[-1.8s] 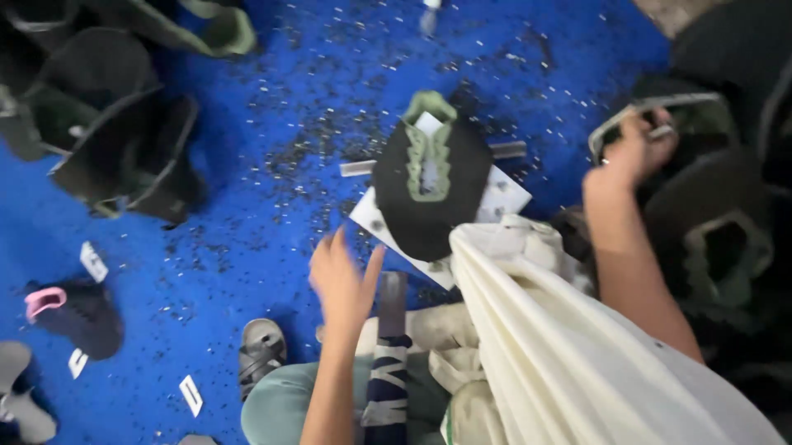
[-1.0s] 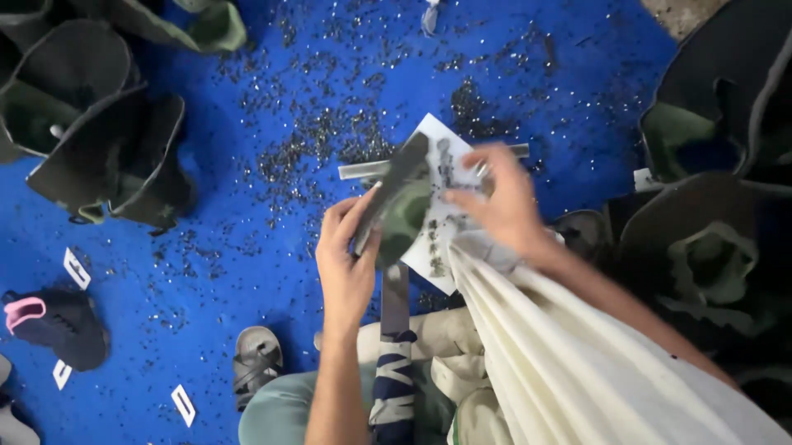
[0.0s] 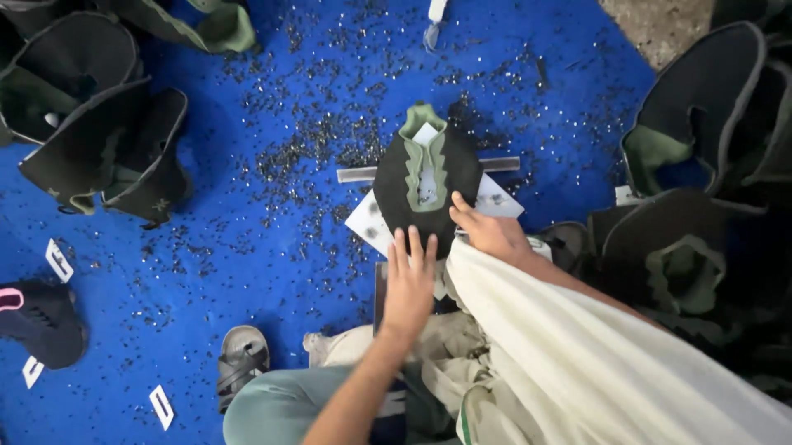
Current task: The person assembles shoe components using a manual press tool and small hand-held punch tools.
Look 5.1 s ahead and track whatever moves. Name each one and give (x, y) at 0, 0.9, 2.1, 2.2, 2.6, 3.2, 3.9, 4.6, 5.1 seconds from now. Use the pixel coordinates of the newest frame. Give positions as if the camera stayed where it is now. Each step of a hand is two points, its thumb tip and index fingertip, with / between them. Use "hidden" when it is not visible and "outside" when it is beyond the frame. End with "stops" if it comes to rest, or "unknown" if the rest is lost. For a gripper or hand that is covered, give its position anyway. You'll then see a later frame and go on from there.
flat metal striking bar with wrapped handle: (384, 297) (345, 319) (307, 342) (348, 412) (346, 260) (298, 336) (294, 353) (330, 418) (332, 411)
small steel hole punch: (453, 138) (433, 182) (438, 147) (437, 151) (439, 134) (445, 128) (410, 179) (416, 168) (414, 154)
left hand: (421, 272)/(430, 235) (411, 390)/(349, 327) (411, 333)/(363, 328) (405, 347)/(361, 335) (414, 310)/(371, 290) (410, 313)/(381, 318) (401, 369)/(351, 346) (397, 351)/(348, 349) (397, 342)/(345, 337)
right hand: (469, 234)/(452, 207) (434, 191)/(428, 191) (432, 149)/(427, 149) (432, 158)/(430, 161) (432, 132)/(429, 131) (439, 124)/(436, 129) (403, 186)/(395, 187) (409, 169)/(404, 172) (408, 154)/(403, 157)

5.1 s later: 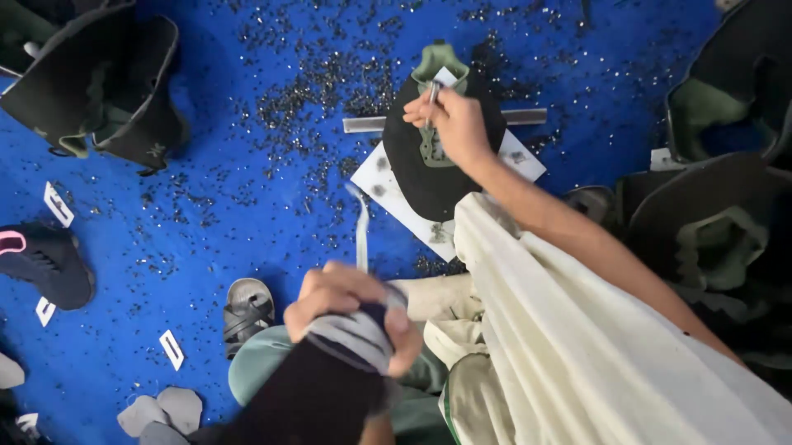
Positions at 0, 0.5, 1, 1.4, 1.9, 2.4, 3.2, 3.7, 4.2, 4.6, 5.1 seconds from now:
flat metal striking bar with wrapped handle: (328, 377) (326, 378) (309, 279) (393, 243) (406, 294) (406, 294) (406, 294) (406, 294) (395, 304) (357, 387) (303, 344)
small steel hole punch: (431, 104) (434, 93) (438, 72) (476, 82) (683, 135) (759, 59) (484, 81) (477, 178) (461, 137) (458, 153) (462, 119)
black shoe upper with green trim: (441, 138) (441, 138) (441, 138) (441, 138) (459, 134) hidden hidden hidden hidden hidden hidden
black shoe upper with green trim: (730, 89) (730, 89) (730, 89) (730, 89) (730, 89) (685, 27) (448, 85) (449, 147) (463, 143) stops
left hand: (401, 305)/(346, 297) (409, 311)/(348, 300) (410, 286)/(369, 281) (413, 289)/(383, 275) (410, 158)/(383, 147) (454, 83)/(414, 21) (407, 117)/(418, 95) (433, 245)/(446, 210) (403, 342)/(375, 304) (400, 358)/(325, 310) (417, 297)/(381, 285)
right hand: (424, 103)/(417, 106) (429, 87)/(422, 92) (431, 65)/(425, 72) (486, 67)/(467, 81) (655, 129)/(651, 116) (737, 75)/(755, 49) (495, 88)/(475, 44) (478, 183)/(466, 157) (450, 144)/(450, 145) (452, 162)/(439, 144) (455, 118)/(452, 123)

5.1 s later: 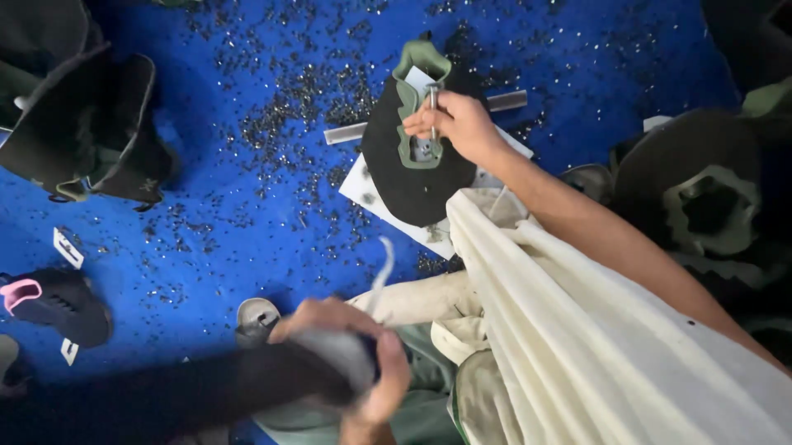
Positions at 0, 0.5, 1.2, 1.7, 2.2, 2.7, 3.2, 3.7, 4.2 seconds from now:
flat metal striking bar with wrapped handle: (260, 377) (293, 304) (351, 369) (326, 398) (346, 246) (388, 231) (392, 219) (384, 210) (368, 261)
small steel hole punch: (433, 111) (431, 93) (430, 89) (434, 72) (419, 100) (412, 114) (404, 127) (397, 141) (405, 112)
left hand: (396, 304)/(358, 296) (396, 289)/(355, 283) (405, 292)/(368, 286) (405, 300)/(368, 307) (407, 284)/(371, 284) (412, 263)/(384, 253) (409, 254)/(383, 250) (403, 243)/(378, 243) (400, 242)/(376, 238)
right hand: (426, 111)/(423, 117) (423, 87)/(419, 92) (425, 98)/(418, 96) (427, 75)/(423, 78) (412, 102)/(406, 104) (397, 159)/(385, 150) (398, 148)/(386, 140) (399, 134)/(385, 125) (401, 113)/(389, 105)

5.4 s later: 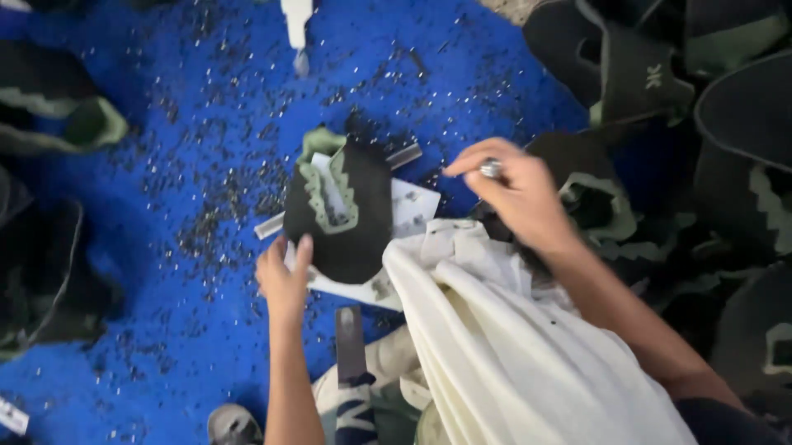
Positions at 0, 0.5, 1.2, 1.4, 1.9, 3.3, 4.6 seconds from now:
flat metal striking bar with wrapped handle: (353, 377) (353, 377) (353, 377) (353, 377) (353, 377) (353, 377) (305, 334)
small steel hole punch: (491, 169) (556, 187) (371, 215) (368, 186) hidden (343, 201) (346, 197)
black shoe upper with green trim: (582, 192) (512, 198) (343, 239) (341, 241) (313, 193) (320, 228) (320, 228)
left hand: (310, 243)/(287, 235) (351, 233)/(340, 191) (344, 269)/(328, 251) (312, 280)/(299, 248) (295, 246)/(305, 237) (324, 321)/(277, 304) (348, 366)/(322, 369)
right hand: (470, 178)/(454, 172) (500, 168)/(525, 162) (345, 229)/(339, 221) (348, 220)/(338, 167) (359, 186)/(320, 178) (341, 211)/(336, 212) (340, 193)/(338, 202)

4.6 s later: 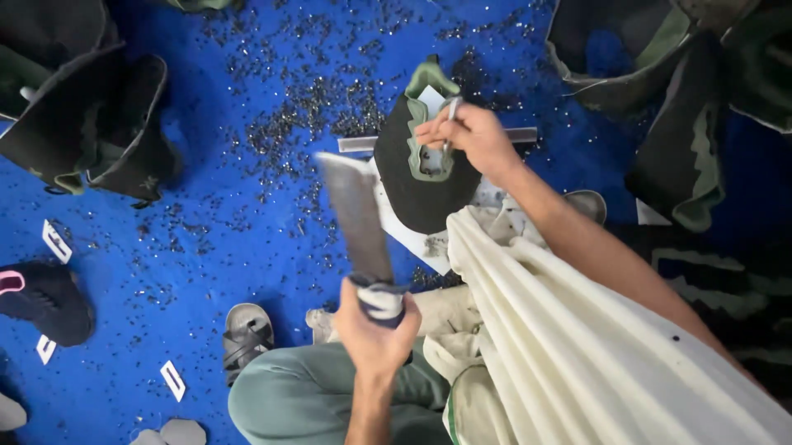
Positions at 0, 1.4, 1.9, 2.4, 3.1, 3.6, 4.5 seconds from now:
flat metal striking bar with wrapped handle: (365, 247) (372, 324) (350, 363) (331, 254) (289, 276) (335, 245) (398, 196)
small steel hole punch: (449, 124) (446, 91) (442, 78) (412, 119) (412, 113) (416, 98) hidden
left hand: (408, 293)/(382, 287) (424, 246)/(388, 233) (407, 277)/(379, 284) (396, 296)/(362, 296) (394, 311)/(354, 306) (402, 286)/(366, 286) (420, 238)/(391, 223)
right hand: (445, 118)/(439, 127) (436, 99)/(435, 105) (436, 85)/(426, 79) (407, 119)/(399, 119) (403, 110)/(400, 117) (410, 91)/(401, 100) (409, 117)/(398, 100)

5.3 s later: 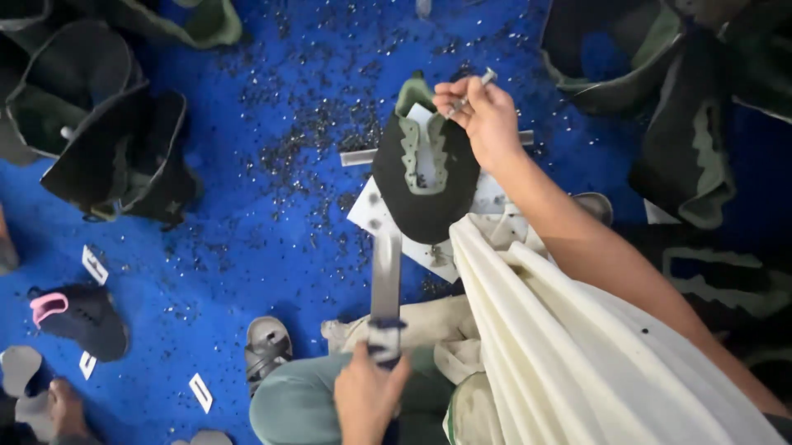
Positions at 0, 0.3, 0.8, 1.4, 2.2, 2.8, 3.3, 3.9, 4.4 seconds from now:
flat metal striking bar with wrapped handle: (385, 315) (389, 333) (389, 333) (389, 333) (389, 333) (389, 328) (340, 388) (314, 407) (293, 296)
small steel hole punch: (469, 93) (538, 84) (521, 139) hidden hidden (419, 147) (420, 177) (418, 139) (422, 120)
black shoe upper with green trim: (611, 49) (611, 49) (476, 79) (385, 52) (408, 165) (399, 164) stops
left hand: (406, 356)/(369, 340) (371, 238)/(336, 217) (238, 58)/(206, 34) (336, 80)/(338, 39) (423, 248)/(420, 215) (410, 356)/(371, 317) (399, 338)/(357, 336) (397, 350)/(341, 343) (389, 291)/(345, 278)
right hand: (471, 75)/(456, 86) (513, 94)/(505, 89) (500, 135)/(501, 121) (415, 56)/(433, 39) (457, 225)/(438, 201) (410, 157)/(412, 157) (414, 183)/(400, 172) (418, 148)/(410, 153) (417, 118)/(410, 126)

